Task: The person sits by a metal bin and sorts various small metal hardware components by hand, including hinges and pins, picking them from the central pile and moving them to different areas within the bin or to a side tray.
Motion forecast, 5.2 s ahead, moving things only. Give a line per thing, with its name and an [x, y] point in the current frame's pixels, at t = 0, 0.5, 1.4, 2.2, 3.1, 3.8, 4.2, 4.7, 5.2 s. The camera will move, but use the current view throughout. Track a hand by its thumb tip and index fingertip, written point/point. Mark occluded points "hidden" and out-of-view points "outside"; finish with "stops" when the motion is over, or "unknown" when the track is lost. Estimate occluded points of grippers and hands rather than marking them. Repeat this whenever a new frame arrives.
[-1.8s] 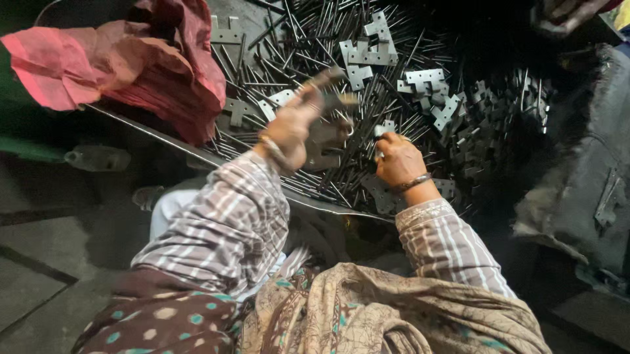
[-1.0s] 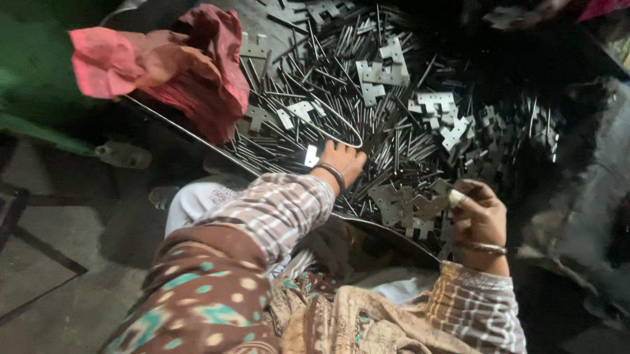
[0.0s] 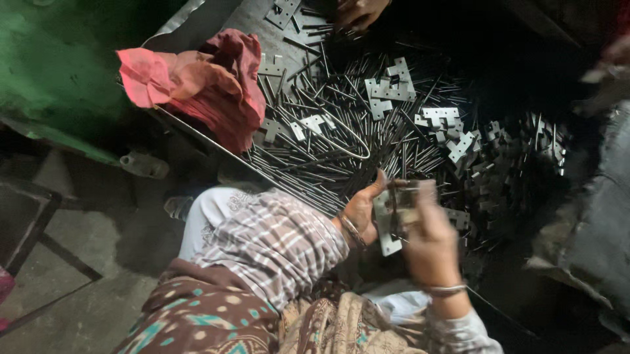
notched metal hinge leaf: [388, 224] [433, 237] outside outside hidden hidden hidden hidden hidden
notched metal hinge leaf: [408, 202] [438, 235] outside outside hidden hidden hidden hidden hidden
notched metal hinge leaf: [313, 125] [313, 125] [322, 123] [376, 116] [347, 131] [389, 207] [450, 223] [548, 229] outside
notched metal hinge leaf: hidden hidden [440, 217] [466, 224] [438, 229] [391, 231] [436, 225] [543, 232] outside
notched metal hinge leaf: [272, 129] [272, 129] [272, 129] [272, 129] [272, 129] [272, 129] [297, 134] [341, 143] [416, 157]
left hand: [380, 171]/[408, 187] [311, 149]/[280, 124] [295, 126]/[269, 108] [348, 132]/[357, 94] [357, 143]/[359, 137] [387, 191]/[395, 208] [278, 130]/[275, 117] [330, 158]/[333, 152] [388, 179]/[404, 138]
right hand: [419, 218]/[425, 184] [449, 239]/[435, 211] [433, 216]/[443, 196] [483, 223]/[489, 218] [440, 234]/[437, 219] [382, 252]/[391, 221] [451, 255]/[443, 222] [619, 261]/outside [511, 222]/[518, 201]

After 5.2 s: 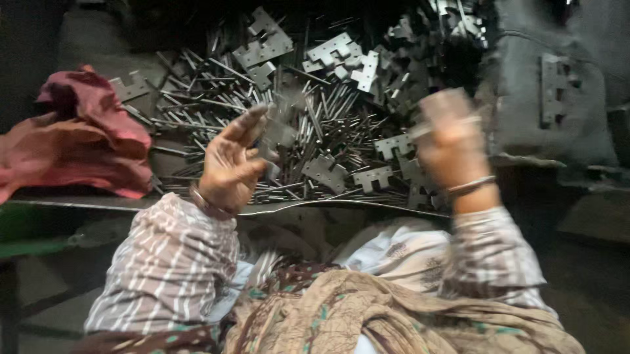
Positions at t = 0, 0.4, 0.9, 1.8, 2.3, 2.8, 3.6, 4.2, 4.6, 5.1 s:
red cloth: [77, 143] [77, 143] [77, 143] [77, 143] [77, 143] [75, 150] outside outside outside outside
notched metal hinge leaf: [280, 133] [246, 141] [276, 145] [325, 188] hidden hidden hidden hidden hidden hidden
notched metal hinge leaf: [130, 88] [130, 88] [130, 88] [130, 88] [130, 88] [130, 88] [130, 88] [130, 88] [130, 88] [117, 101]
notched metal hinge leaf: [325, 173] [330, 166] [337, 158] [336, 197] hidden hidden hidden hidden hidden hidden
left hand: [265, 167]/[262, 117] [262, 139]/[251, 140] [281, 150]/[282, 148] [302, 165]/[332, 171] [262, 169]/[238, 135] [83, 163]/[29, 141] outside outside [91, 95]/[67, 70] [115, 112]/[90, 86]
right hand: [432, 136]/[429, 112] [328, 184]/[307, 173] [358, 157]/[358, 151] [337, 224]/[333, 200] [514, 132]/[515, 117] [436, 165]/[439, 142] [353, 193]/[348, 176] [341, 193]/[343, 185] [347, 201]/[347, 189] [344, 186]/[346, 174]

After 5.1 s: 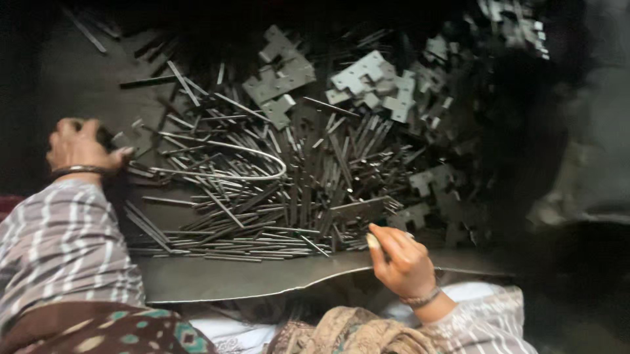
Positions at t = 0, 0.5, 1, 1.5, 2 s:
notched metal hinge leaf: [126, 143] [122, 129] [303, 167] [286, 184] [326, 195]
notched metal hinge leaf: [359, 210] [359, 210] [385, 215] [385, 208] [359, 245]
left hand: [125, 153]/[97, 129] [116, 140]/[98, 110] [305, 188]/[287, 167] [300, 183]/[301, 171] [340, 201]/[351, 190]
right hand: [373, 239]/[374, 225] [378, 220]/[369, 195] [395, 224]/[394, 213] [392, 216]/[393, 198] [371, 258]/[366, 232]

